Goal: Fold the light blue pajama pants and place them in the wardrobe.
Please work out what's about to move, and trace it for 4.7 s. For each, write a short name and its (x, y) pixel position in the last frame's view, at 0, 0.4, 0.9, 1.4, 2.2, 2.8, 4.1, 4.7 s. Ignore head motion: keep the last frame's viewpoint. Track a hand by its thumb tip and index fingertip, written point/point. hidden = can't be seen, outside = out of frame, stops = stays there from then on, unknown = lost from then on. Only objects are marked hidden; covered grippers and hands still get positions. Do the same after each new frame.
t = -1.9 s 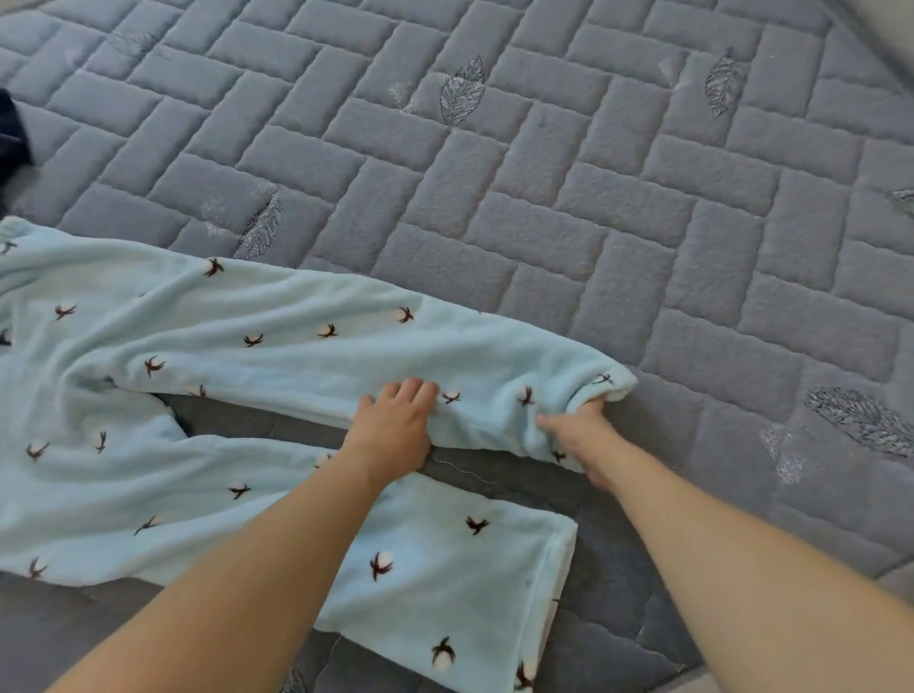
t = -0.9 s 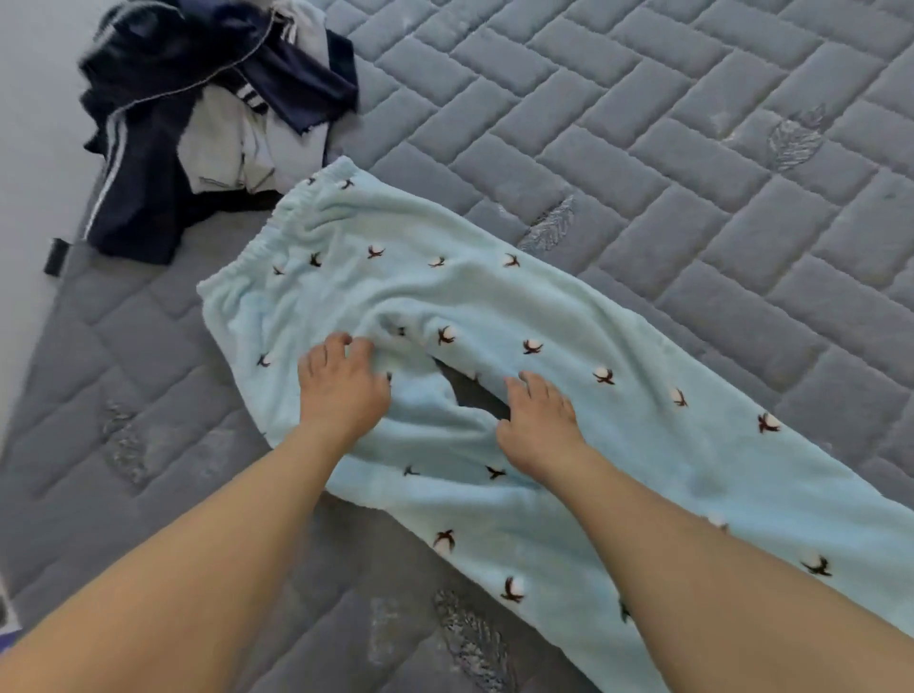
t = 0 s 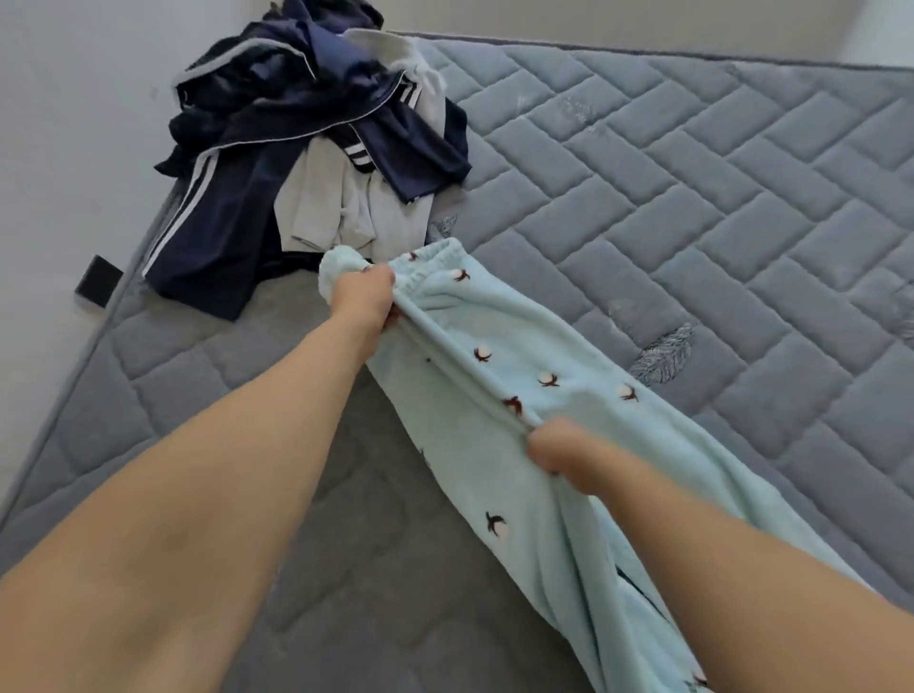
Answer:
light blue pajama pants: (550, 479) (567, 478) (576, 486) (674, 563) (737, 554) (737, 561) (617, 434) (636, 512)
left hand: (386, 279)/(395, 287) (518, 386)/(509, 326) (512, 376)/(513, 311) (664, 490)/(694, 466) (838, 556)/(796, 540) (876, 606)/(850, 529) (435, 289)/(427, 303) (563, 360)/(563, 343)
right hand: (540, 443)/(539, 456) (596, 394)/(612, 391) (593, 388)/(607, 392) (737, 622)/(718, 612) outside outside (512, 436)/(519, 383) (606, 407)/(585, 401)

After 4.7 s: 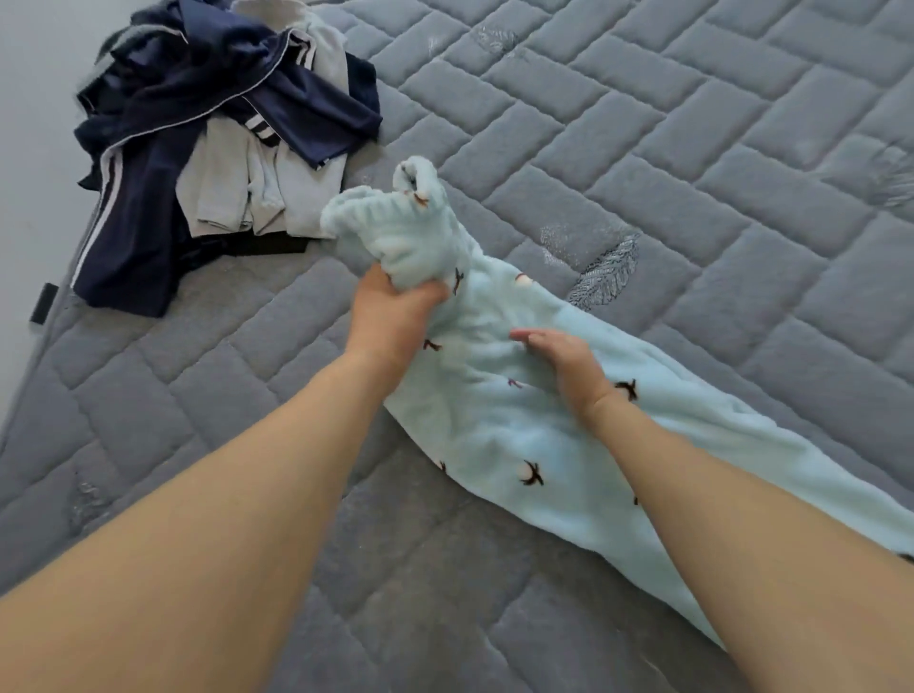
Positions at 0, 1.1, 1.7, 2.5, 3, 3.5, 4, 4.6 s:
light blue pajama pants: (550, 436) (913, 657) (769, 604) (774, 591) (809, 614) (830, 595) (820, 631) outside
left hand: (444, 281)/(438, 261) (809, 623)/(760, 547) (660, 563)/(633, 544) (568, 480)/(556, 503) (626, 513)/(632, 514) (564, 502)/(570, 510) (641, 522)/(600, 499) outside
right hand: (527, 335)/(510, 334) outside (665, 366)/(664, 375) (681, 365)/(700, 356) (665, 359)/(701, 363) (686, 350)/(687, 346) (739, 459)/(743, 431) outside

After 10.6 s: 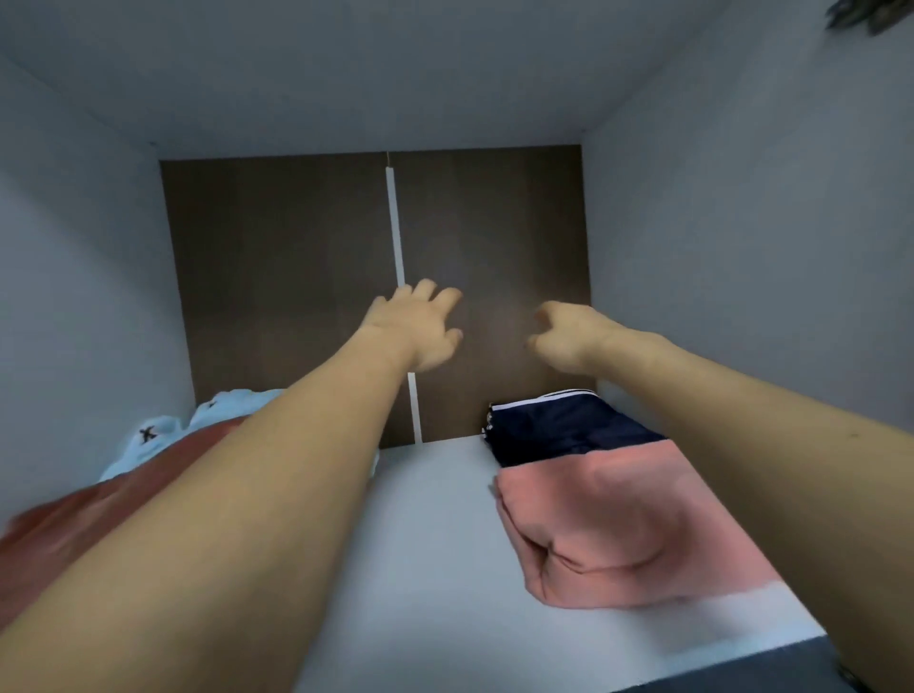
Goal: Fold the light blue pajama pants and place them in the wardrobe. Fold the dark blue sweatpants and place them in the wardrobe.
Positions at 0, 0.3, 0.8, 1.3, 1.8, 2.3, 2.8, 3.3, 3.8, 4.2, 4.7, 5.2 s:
left hand: (457, 326)/(454, 288) (554, 348)/(545, 301) outside unknown
right hand: (532, 337)/(539, 318) (659, 360)/(661, 336) unknown

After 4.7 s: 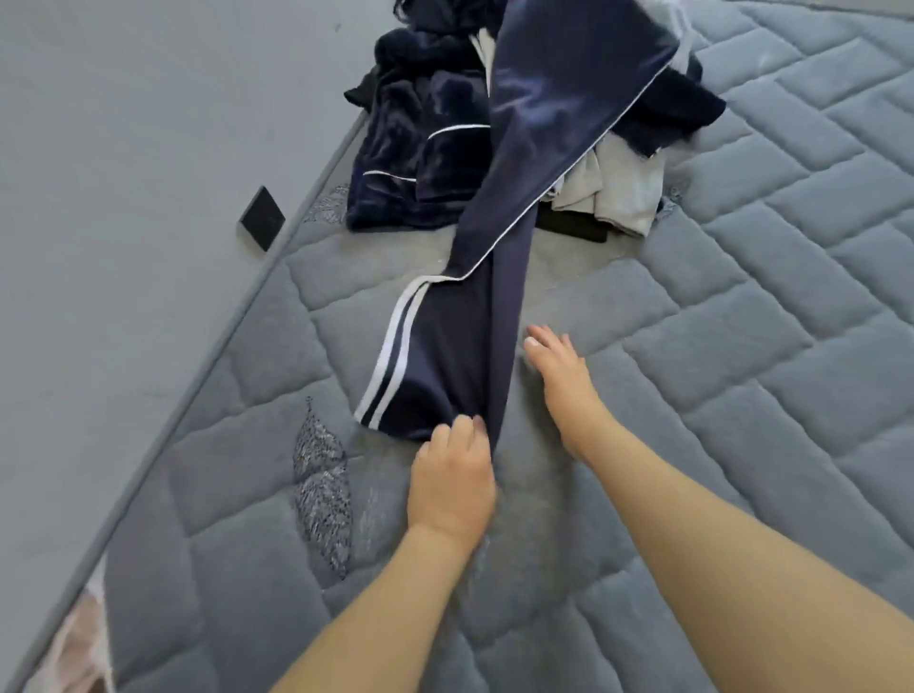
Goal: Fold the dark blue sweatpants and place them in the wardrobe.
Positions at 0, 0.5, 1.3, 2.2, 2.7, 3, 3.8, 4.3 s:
dark blue sweatpants with white stripes: (550, 114) (619, 230) outside (693, 513) (701, 519) outside hidden hidden
left hand: (477, 478)/(473, 434) (524, 570)/(513, 585) outside (641, 359)/(571, 309) (615, 374)/(611, 370) (691, 514)/(669, 477) unknown
right hand: (524, 344)/(522, 325) (777, 632)/(762, 629) outside (853, 466)/(891, 477) (794, 417)/(793, 414) outside unknown

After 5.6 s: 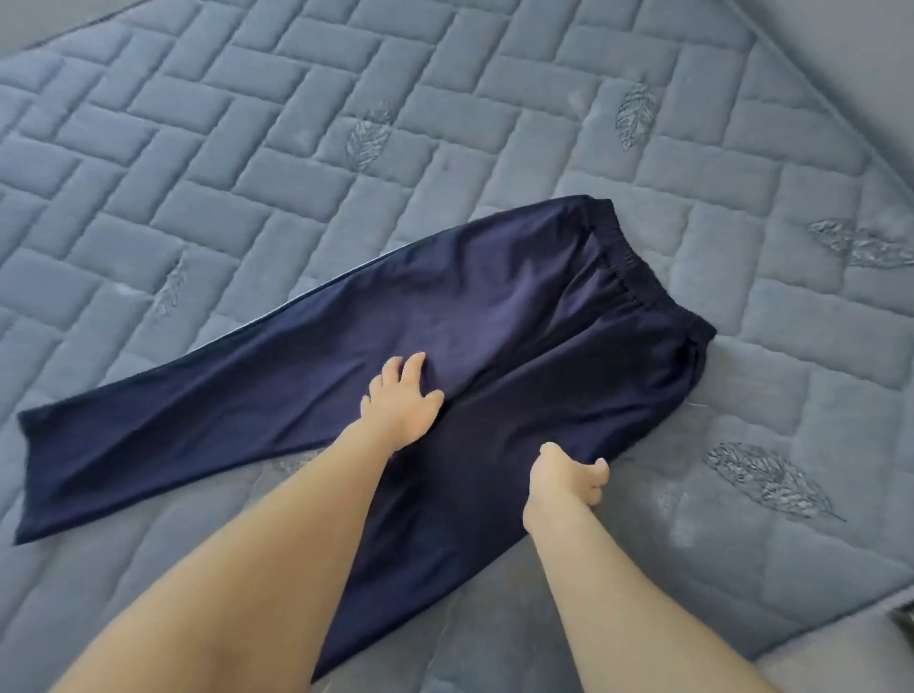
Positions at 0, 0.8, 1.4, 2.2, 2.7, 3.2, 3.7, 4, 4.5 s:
dark blue sweatpants with white stripes: (450, 379) (334, 473) (266, 567) (350, 478) (409, 443) (412, 429) (402, 405) (347, 354) (338, 314)
left hand: (435, 391)/(418, 356) outside outside (438, 606)/(444, 594) (537, 565)/(527, 568) (402, 466)/(383, 453) (168, 444)/(145, 435) (90, 427)/(58, 422) (129, 364)/(101, 347)
right hand: (547, 453)/(599, 460) (291, 639)/(297, 627) outside (557, 542)/(563, 536) (648, 464)/(649, 464) (490, 423)/(510, 367) (299, 404)/(309, 373) (217, 345)/(236, 320) (205, 328)/(214, 301)

